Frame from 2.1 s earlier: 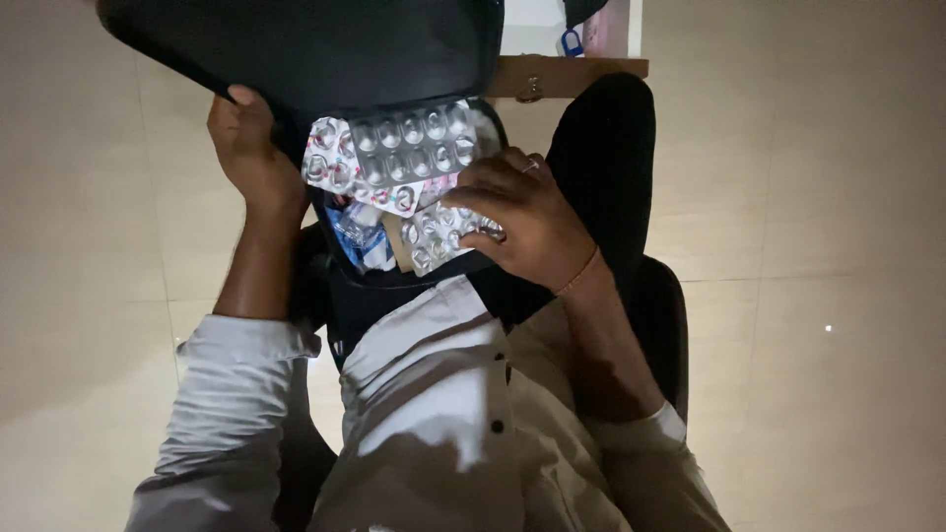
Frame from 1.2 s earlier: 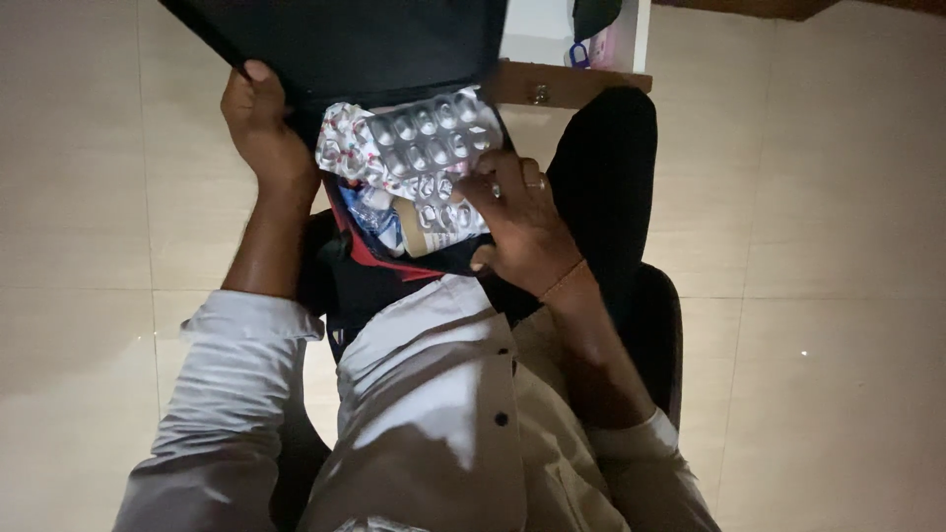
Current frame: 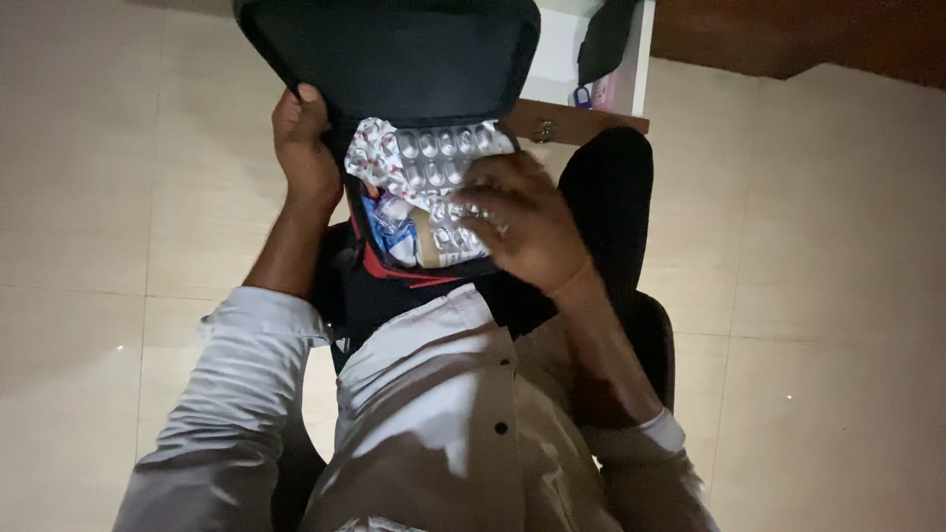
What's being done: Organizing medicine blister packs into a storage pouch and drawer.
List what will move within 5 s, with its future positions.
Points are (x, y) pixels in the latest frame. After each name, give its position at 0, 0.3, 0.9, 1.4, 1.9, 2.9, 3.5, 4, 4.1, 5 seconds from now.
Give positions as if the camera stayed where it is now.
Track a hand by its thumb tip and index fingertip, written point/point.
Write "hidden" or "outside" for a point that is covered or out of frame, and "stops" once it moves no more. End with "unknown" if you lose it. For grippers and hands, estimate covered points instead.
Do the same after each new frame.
red and black zip pouch: (429, 174) (428, 176) (434, 178) (436, 180) (432, 180) (422, 171) (438, 179) (435, 197) (437, 200) (466, 192)
small-pocket silver blister pack: (461, 226) (482, 229) (482, 229) (482, 229) (482, 229) (482, 229) (482, 229) hidden hidden hidden
left hand: (308, 82)/(330, 109) (313, 85)/(328, 116) (320, 82)/(337, 108) (322, 84)/(338, 110) (316, 85)/(341, 103) (312, 76)/(344, 79) (343, 96)/(372, 75) (351, 139)/(366, 113) (351, 136)/(365, 113) (352, 120)/(377, 108)
right hand: (460, 233)/(451, 201) (404, 227)/(381, 201) (412, 220)/(403, 209) (403, 224)/(381, 201) (421, 212)/(402, 186) (448, 172)/(441, 146) (548, 163)/(488, 159) (506, 194)/(495, 158) (499, 204)/(495, 162) (536, 199)/(540, 146)

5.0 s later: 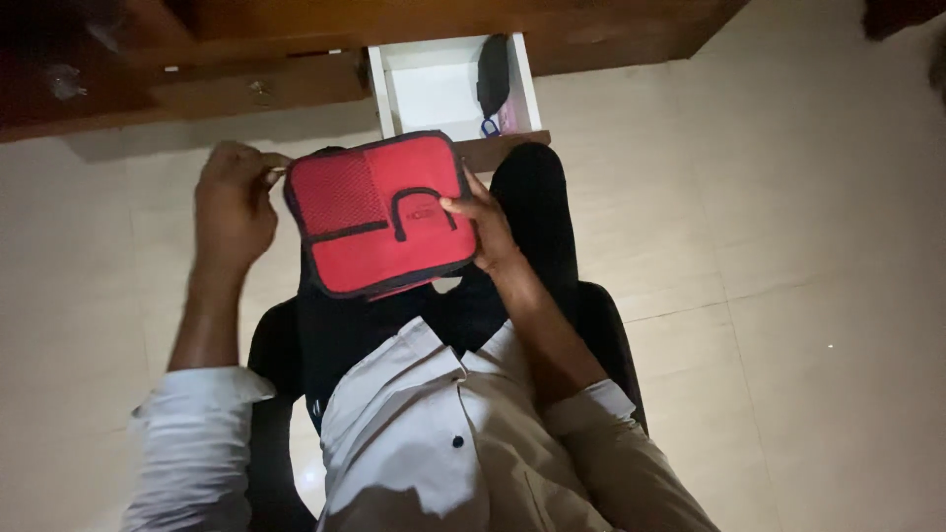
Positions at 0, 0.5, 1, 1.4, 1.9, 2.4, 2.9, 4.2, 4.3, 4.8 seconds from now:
red and black zip pouch: (381, 214) (416, 198) (384, 220) (387, 220) (386, 210) (413, 169) (423, 164) (418, 160) (413, 170) (381, 173)
left hand: (256, 178)/(273, 162) (319, 164)/(321, 120) (289, 171)/(276, 167) (283, 181)/(269, 184) (290, 207)/(277, 202) (328, 223)/(312, 220) (342, 224)/(324, 229) (341, 209)/(338, 203) (343, 218)/(343, 213) (350, 224)/(347, 217)
right hand: (446, 203)/(442, 156) (481, 192)/(468, 160) (448, 205)/(429, 181) (446, 204)/(431, 184) (448, 197)/(431, 179) (478, 180)/(467, 150) (485, 178)/(480, 144) (485, 156)/(464, 151) (478, 148)/(455, 152) (469, 130)/(429, 141)

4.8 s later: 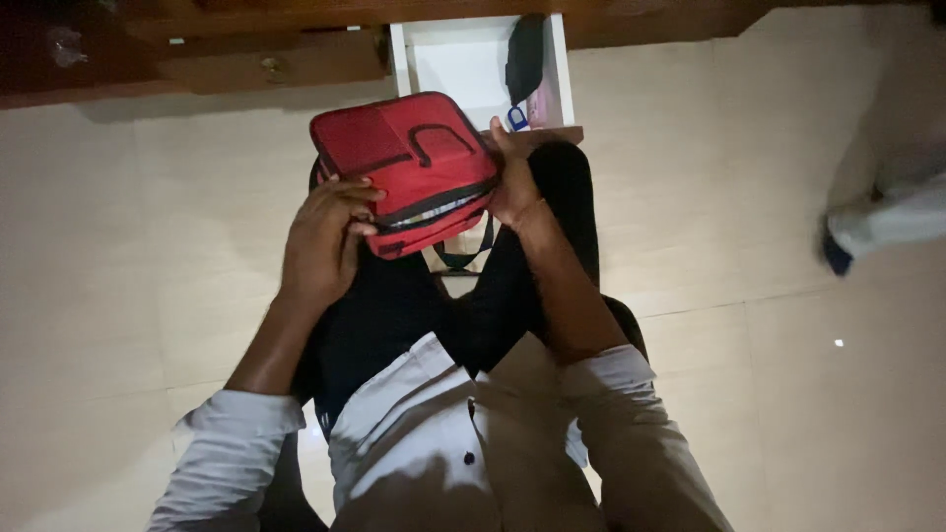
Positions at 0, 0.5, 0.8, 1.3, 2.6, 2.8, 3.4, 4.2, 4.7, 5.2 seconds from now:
red and black zip pouch: (404, 168) (376, 155) (386, 147) (398, 150) (388, 166) (386, 168) (412, 93) (475, 90) (464, 93) (462, 99)
left hand: (370, 224)/(367, 217) (371, 221)/(366, 207) (373, 223)/(365, 214) (353, 211)/(347, 204) (352, 173)/(311, 150) (357, 186)/(295, 162) (383, 140)/(287, 66) (441, 134)/(386, 51) (427, 127)/(388, 57) (422, 109)/(393, 79)
right hand: (497, 123)/(454, 133) (457, 161)/(462, 153) (373, 240)/(375, 208) (393, 219)/(389, 204) (392, 247)/(389, 229) (444, 193)/(464, 160) (491, 157)/(512, 123) (533, 125)/(545, 114) (518, 131)/(529, 112) (503, 145)/(532, 96)

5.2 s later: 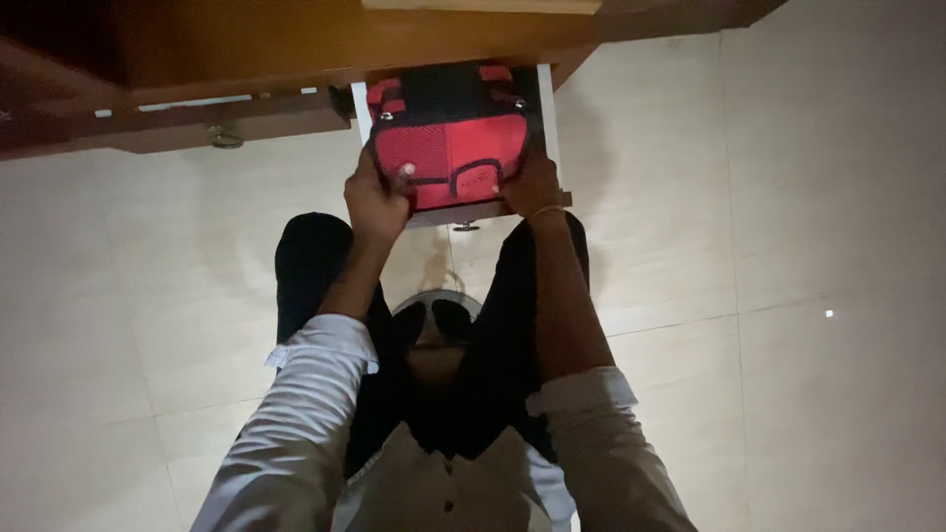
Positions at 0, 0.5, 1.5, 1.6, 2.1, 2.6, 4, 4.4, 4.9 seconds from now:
red and black zip pouch: (449, 143) (426, 158) (386, 173) (367, 174) hidden (386, 175) (370, 169) (360, 153) (366, 134)
left hand: (409, 162)/(379, 132) (412, 163)/(385, 157) (406, 169)/(356, 113) (407, 169)/(361, 119) (409, 139)/(386, 119) (417, 147)/(401, 128) (408, 139)/(385, 89) (423, 187)/(389, 97) (424, 191)/(388, 90)
right hand: (492, 182)/(520, 134) (499, 187)/(510, 155) (498, 167)/(508, 153) (500, 168)/(507, 151) (507, 131)/(496, 126) (501, 121)/(496, 115) (478, 136)/(524, 120) (463, 151)/(505, 105) (461, 172)/(506, 115)

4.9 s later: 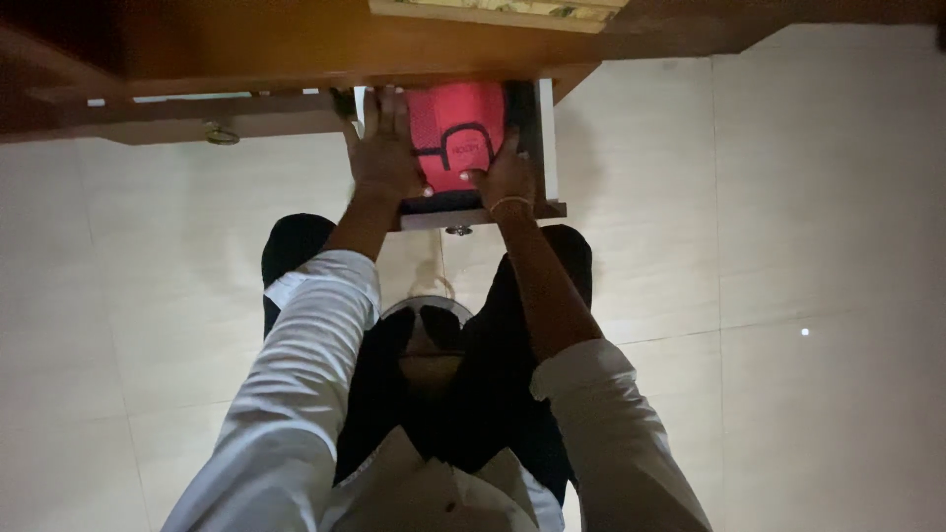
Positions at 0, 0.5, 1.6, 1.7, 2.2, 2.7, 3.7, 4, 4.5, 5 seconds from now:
red and black zip pouch: (448, 142) (433, 134) (389, 129) (384, 172) (384, 172) (384, 172) (455, 226) (459, 235) (433, 225) (425, 203)
white drawer with wooden front: (458, 155) (455, 154) (460, 133) (457, 124) (458, 182) (452, 203) (459, 205) (462, 209) (429, 223) (429, 223)
left hand: (429, 196)/(400, 93) (414, 190)/(411, 157) (417, 251)/(421, 215) (416, 248)/(420, 214) (399, 251)/(401, 221) (408, 267)/(414, 243) (414, 222)/(391, 193) (417, 221)/(394, 186) (384, 209)/(375, 181) (388, 211)/(379, 170)
right hand: (465, 178)/(513, 125) (461, 160)/(511, 111) (459, 121)/(466, 86) (455, 131)/(465, 102) (464, 224)/(466, 209) (454, 255)/(461, 239) (441, 310)/(448, 242) (440, 307)/(451, 239) (487, 203)/(493, 192) (494, 158)/(521, 131)

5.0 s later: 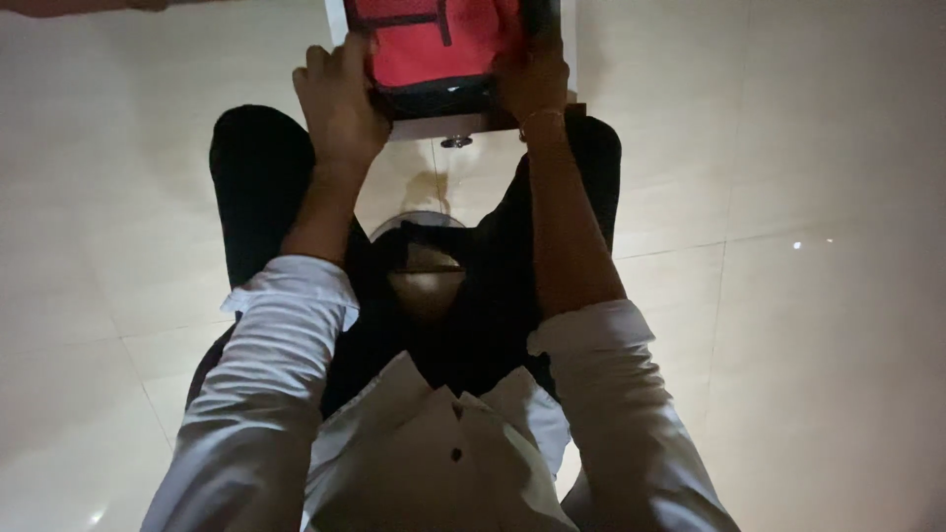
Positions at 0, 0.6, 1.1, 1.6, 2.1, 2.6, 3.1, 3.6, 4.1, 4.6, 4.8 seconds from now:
red and black zip pouch: (436, 44) (430, 52) (427, 53) (434, 52) (421, 20) (371, 1) (285, 25) (290, 112) (126, 60) outside outside
left hand: (379, 99)/(371, 41) (379, 107)/(393, 37) (364, 96)/(384, 52) (394, 81)/(384, 47) (399, 87)/(379, 36) (405, 118)/(392, 88) (338, 104)/(283, 55) (355, 126)/(316, 91) (271, 115)/(258, 91) (173, 18)/(173, 24) outside
right hand: (500, 50)/(533, 18) (507, 42)/(530, 28) (499, 51)/(514, 44) (508, 38)/(501, 13) (531, 44)/(527, 37) (545, 42)/(532, 18) (518, 76)/(498, 34) (502, 83)/(482, 33) (511, 60)/(479, 14) (505, 52)/(486, 35) (502, 57)/(483, 43)

